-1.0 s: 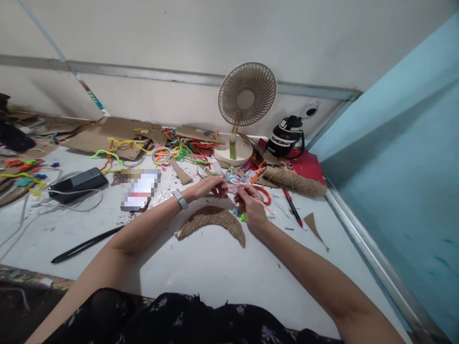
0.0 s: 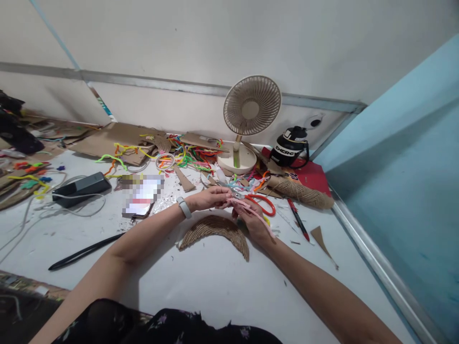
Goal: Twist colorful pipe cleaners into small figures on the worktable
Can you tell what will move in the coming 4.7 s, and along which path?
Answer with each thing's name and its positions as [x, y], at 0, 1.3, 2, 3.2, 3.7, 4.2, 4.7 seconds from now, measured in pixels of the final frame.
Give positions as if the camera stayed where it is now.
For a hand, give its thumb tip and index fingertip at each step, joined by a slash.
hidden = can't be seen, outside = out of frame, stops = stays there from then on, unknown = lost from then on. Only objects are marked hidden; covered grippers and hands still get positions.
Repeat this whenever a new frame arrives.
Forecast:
pink pipe cleaner: [250, 209] [240, 197] [242, 198] [251, 202] [252, 201] [261, 191] [260, 194]
left hand: [232, 196]/[227, 203] [234, 194]/[232, 200] [235, 195]/[234, 202] [238, 202]/[230, 206] [237, 188]/[231, 193] [233, 189]/[234, 194] [235, 191]/[234, 198]
right hand: [234, 205]/[230, 205] [243, 197]/[243, 196] [241, 198]/[242, 197] [240, 202]/[235, 200] [244, 200]/[238, 195] [252, 191]/[246, 189] [250, 193]/[244, 191]

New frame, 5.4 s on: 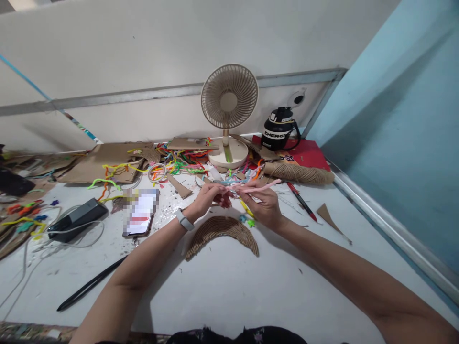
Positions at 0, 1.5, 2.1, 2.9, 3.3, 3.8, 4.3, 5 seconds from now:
pink pipe cleaner: [250, 189] [244, 201] [243, 202] [244, 201] [239, 199] [245, 202] [247, 190] [242, 193]
left hand: [227, 189]/[232, 197] [232, 189]/[231, 198] [225, 184]/[224, 201] [226, 187]/[223, 199] [230, 191]/[225, 204] [233, 201]/[225, 211] [235, 190]/[233, 199] [227, 193]/[223, 198]
right hand: [241, 193]/[233, 192] [238, 201]/[230, 195] [237, 202]/[229, 196] [237, 203]/[228, 197] [242, 188]/[237, 198] [237, 191]/[240, 202] [245, 184]/[243, 193] [236, 202]/[238, 205]

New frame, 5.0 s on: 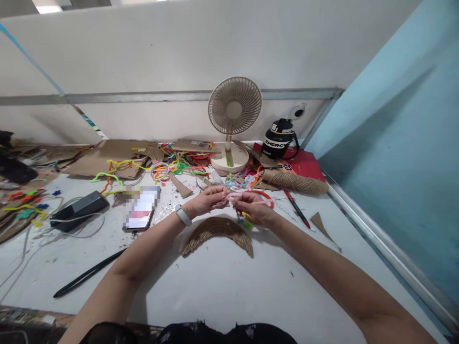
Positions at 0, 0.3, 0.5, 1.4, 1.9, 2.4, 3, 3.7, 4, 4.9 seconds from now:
pink pipe cleaner: [241, 195] [242, 203] [242, 200] [246, 205] [249, 190] [251, 191] [249, 193] [244, 210] [245, 204] [244, 212]
left hand: [227, 194]/[223, 199] [231, 212]/[224, 216] [232, 213]/[226, 220] [237, 206]/[236, 213] [229, 197]/[232, 200] [231, 200]/[231, 205] [235, 203]/[234, 209] [237, 195]/[237, 201] [232, 190]/[234, 198] [232, 195]/[228, 207]
right hand: [235, 203]/[236, 206] [233, 206]/[235, 207] [233, 204]/[235, 204] [234, 202]/[235, 205] [243, 190]/[244, 191] [241, 191]/[243, 194] [239, 194]/[241, 196] [235, 205]/[232, 204] [237, 204]/[234, 204] [232, 211]/[231, 210]

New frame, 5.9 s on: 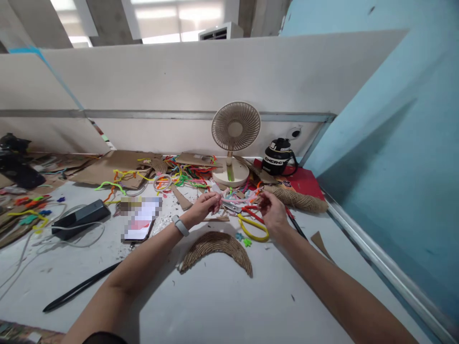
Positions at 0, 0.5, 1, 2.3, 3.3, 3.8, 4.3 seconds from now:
pink pipe cleaner: [238, 202] [247, 223] [247, 230] [247, 221] [237, 198] [233, 200] [232, 198]
left hand: [222, 197]/[220, 207] [230, 210]/[220, 222] [233, 214]/[225, 222] [232, 211]/[229, 221] [228, 208]/[228, 206] stops
right hand: [260, 191]/[258, 196] [233, 208]/[233, 214] [234, 212]/[237, 222] [237, 209]/[239, 218] [239, 208]/[239, 212] [232, 214]/[233, 216] [235, 211]/[234, 213]

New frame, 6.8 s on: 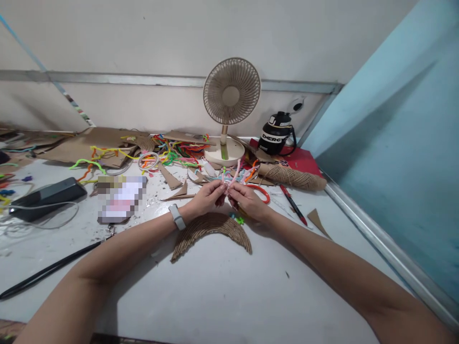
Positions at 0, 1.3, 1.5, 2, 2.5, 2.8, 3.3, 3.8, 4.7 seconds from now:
pink pipe cleaner: [233, 181] [233, 176] [233, 176] [237, 179] [242, 181] [242, 182] [241, 182] [243, 182] [239, 179]
right hand: [228, 189]/[230, 199] [230, 188]/[230, 195] [230, 188]/[231, 196] [231, 192]/[231, 199] [237, 180]/[237, 193] [236, 181]/[234, 194] [237, 181]/[235, 195] [239, 180]/[237, 194] [239, 181]/[239, 191]

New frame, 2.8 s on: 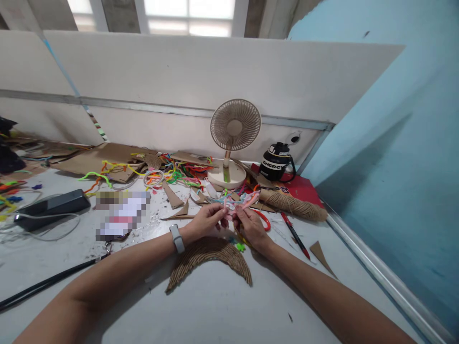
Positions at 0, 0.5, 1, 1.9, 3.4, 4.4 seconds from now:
pink pipe cleaner: [242, 207] [241, 207] [243, 207] [239, 204] [229, 200] [226, 202]
left hand: [230, 209]/[228, 219] [228, 205]/[225, 215] [229, 207]/[228, 216] [228, 210]/[228, 218] [229, 205]/[228, 208] [227, 205]/[227, 203]
right hand: [237, 206]/[234, 218] [237, 206]/[235, 219] [239, 204]/[236, 218] [240, 206]/[239, 216] [231, 207]/[228, 213] [233, 206]/[233, 209]

